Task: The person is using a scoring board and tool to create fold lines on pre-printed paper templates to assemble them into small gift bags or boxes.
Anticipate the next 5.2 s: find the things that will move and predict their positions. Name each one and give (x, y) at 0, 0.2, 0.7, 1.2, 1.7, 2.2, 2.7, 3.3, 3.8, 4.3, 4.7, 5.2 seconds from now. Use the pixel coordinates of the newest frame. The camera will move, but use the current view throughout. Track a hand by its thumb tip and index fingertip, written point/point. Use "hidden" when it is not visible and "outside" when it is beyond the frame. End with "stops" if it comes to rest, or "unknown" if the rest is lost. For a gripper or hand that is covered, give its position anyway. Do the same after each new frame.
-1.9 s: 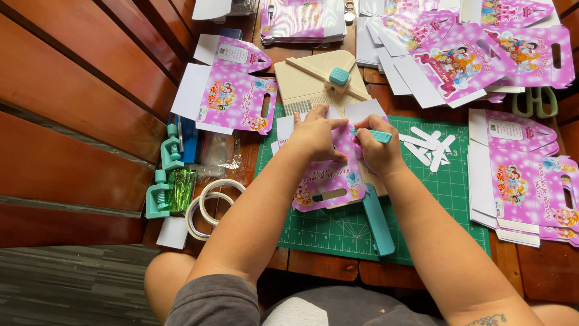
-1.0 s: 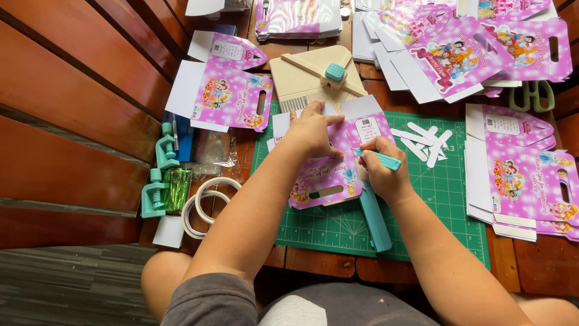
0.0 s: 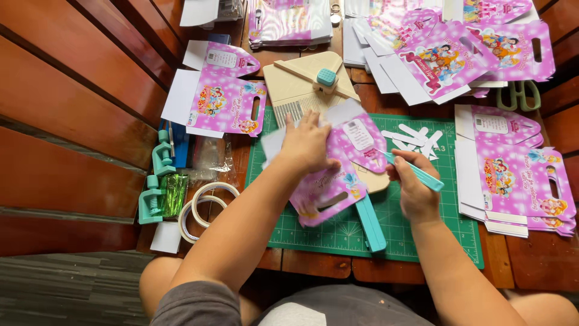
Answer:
teal scoring tool: (415, 171) (425, 178) (412, 192) (418, 193) (418, 193) (418, 193) (419, 192) (419, 192) (442, 193) (381, 115) (358, 104) (355, 106)
pink princess box template: (326, 168) (324, 178) (335, 171) (339, 173) (340, 173) (341, 173) (339, 175) (340, 175) (342, 174) (339, 172) stops
left hand: (341, 167)/(333, 128) (328, 148)/(310, 133) (340, 162)/(321, 130) (341, 166)/(326, 120) (341, 166)/(327, 120) (341, 166)/(327, 119) (345, 171)/(329, 118) stops
right hand: (398, 158)/(394, 150) (400, 165)/(405, 156) (383, 181)/(393, 181) (388, 185)/(402, 184) (390, 184)/(404, 182) (390, 184)/(404, 181) (390, 182)/(404, 180) (391, 183)/(404, 180) (441, 177)/(429, 169) (356, 107)/(355, 102) (341, 98)/(342, 102) (339, 100)/(341, 102)

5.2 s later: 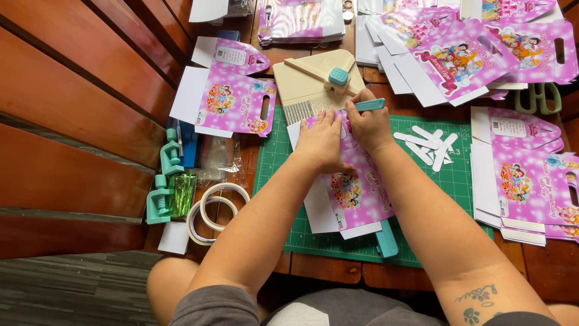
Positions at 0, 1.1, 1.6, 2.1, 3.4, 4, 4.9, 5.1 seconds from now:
teal scoring tool: (366, 106) (372, 119) (379, 134) (382, 147) (387, 157) (396, 182) (415, 229) (416, 236)
right hand: (350, 100)/(352, 102) (357, 114)/(355, 118) (360, 129)/(360, 133) (366, 139)/(363, 145) (367, 148)/(367, 154) (375, 170)/(375, 178) (387, 211)/(386, 219) (389, 217)/(389, 224)

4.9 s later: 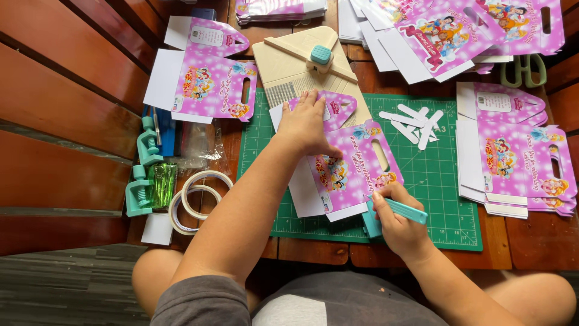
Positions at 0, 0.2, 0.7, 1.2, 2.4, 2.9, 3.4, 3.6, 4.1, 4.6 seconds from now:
teal scoring tool: (401, 209) (403, 216) (404, 220) (402, 207) (428, 198) (376, 149) (383, 154) stops
pink princess box template: (333, 158) (333, 158) (333, 158) (333, 156) (327, 153) (297, 131) stops
left hand: (343, 158)/(323, 101) (344, 158)/(323, 101) (344, 158)/(323, 101) (344, 157)/(323, 100) (333, 153)/(313, 97) (315, 127)/(320, 95) (334, 144)/(326, 104) stops
right hand: (374, 193)/(373, 201) (376, 199)/(375, 205) (378, 202)/(376, 208) (373, 191)/(373, 192) (405, 176)/(395, 172) (346, 155)/(356, 135) (349, 157)/(367, 141) stops

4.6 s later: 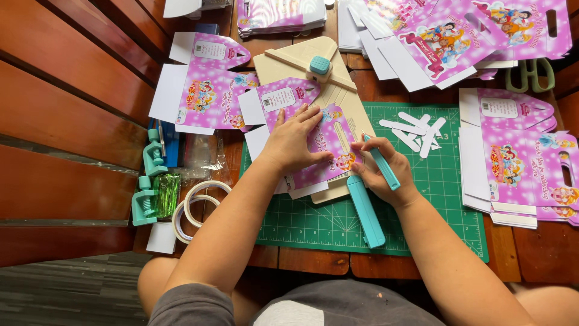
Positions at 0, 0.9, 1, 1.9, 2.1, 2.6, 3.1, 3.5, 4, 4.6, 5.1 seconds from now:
teal scoring tool: (382, 164) (383, 162) (384, 162) (390, 161) (413, 138) (359, 104) (355, 106) (352, 105) (356, 117) (360, 123) (387, 120)
right hand: (349, 164)/(364, 151) (354, 162)/(367, 152) (353, 162)/(366, 151) (374, 143)/(372, 137) (389, 122)/(379, 110) (337, 99)/(333, 98) (334, 101)/(331, 102) (334, 101)/(333, 103) (337, 111)/(337, 114) (340, 116)/(339, 119) (357, 118)/(353, 124)

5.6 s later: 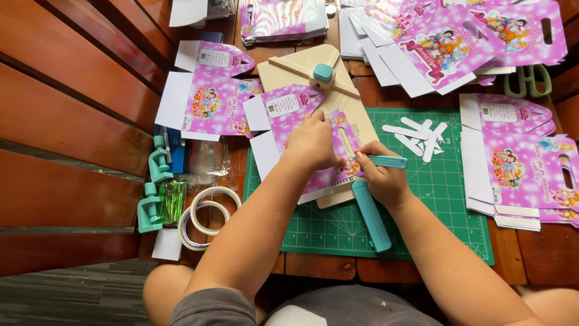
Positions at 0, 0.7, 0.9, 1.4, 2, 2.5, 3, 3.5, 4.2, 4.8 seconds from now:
teal scoring tool: (384, 161) (379, 165) (380, 167) (389, 179) (410, 166) (381, 163) (434, 171) (443, 125) (447, 160) (446, 132)
pink princess box template: (302, 143) (302, 143) (302, 143) (302, 143) (303, 145) (302, 147) (340, 113) (384, 83) (384, 84) (416, 93)
pink princess box template: (209, 92) (209, 92) (209, 92) (209, 92) (209, 92) (209, 92) (209, 92) (209, 93) (194, 82) (323, 143)
left hand: (348, 167)/(325, 123) (345, 166)/(325, 124) (346, 167)/(325, 125) (348, 168)/(325, 125) (345, 166)/(325, 124) (342, 163)/(321, 125) (291, 145)/(272, 125) (189, 120)/(158, 111) (153, 89)/(149, 90) (244, 121)/(244, 115)
right hand: (357, 152)/(353, 154) (356, 154)/(352, 157) (357, 156)/(354, 160) (362, 167)/(360, 170) (386, 144)/(377, 149) (352, 159)/(368, 151) (395, 152)/(417, 146) (416, 115)/(441, 112) (422, 145)/(445, 140) (421, 120)/(438, 126)

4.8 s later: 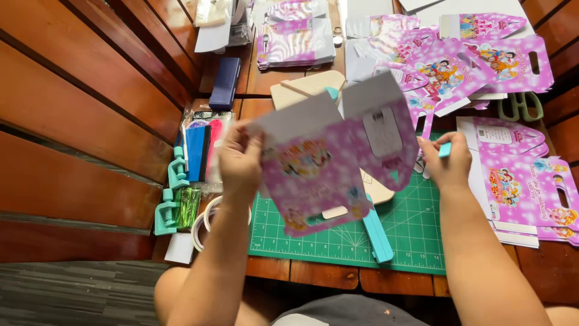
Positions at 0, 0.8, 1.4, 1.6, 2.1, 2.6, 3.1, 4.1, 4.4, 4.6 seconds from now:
teal scoring tool: (445, 149) (369, 126) (303, 167) (372, 157) (391, 193) (409, 169) (391, 157) (370, 162) stops
pink princess box template: (416, 113) (282, 80) (221, 145) stops
pink princess box template: (330, 154) (343, 180) (350, 174) (339, 178) (302, 99) (336, 123) (305, 149) (298, 162) stops
left hand: (260, 132)/(261, 127) (300, 171)/(297, 160) (296, 169)/(302, 163) (304, 173)/(300, 157) (282, 152)/(256, 137) (358, 201)/(338, 169) (260, 171)/(231, 151) (341, 166)/(334, 129) stops
right hand: (421, 138)/(438, 143) (329, 111)/(351, 104) (278, 165)/(290, 153) (342, 147)/(357, 141) (366, 180)/(378, 172) (376, 149)/(401, 150) (356, 152)/(383, 141) (347, 161)/(358, 154) stops

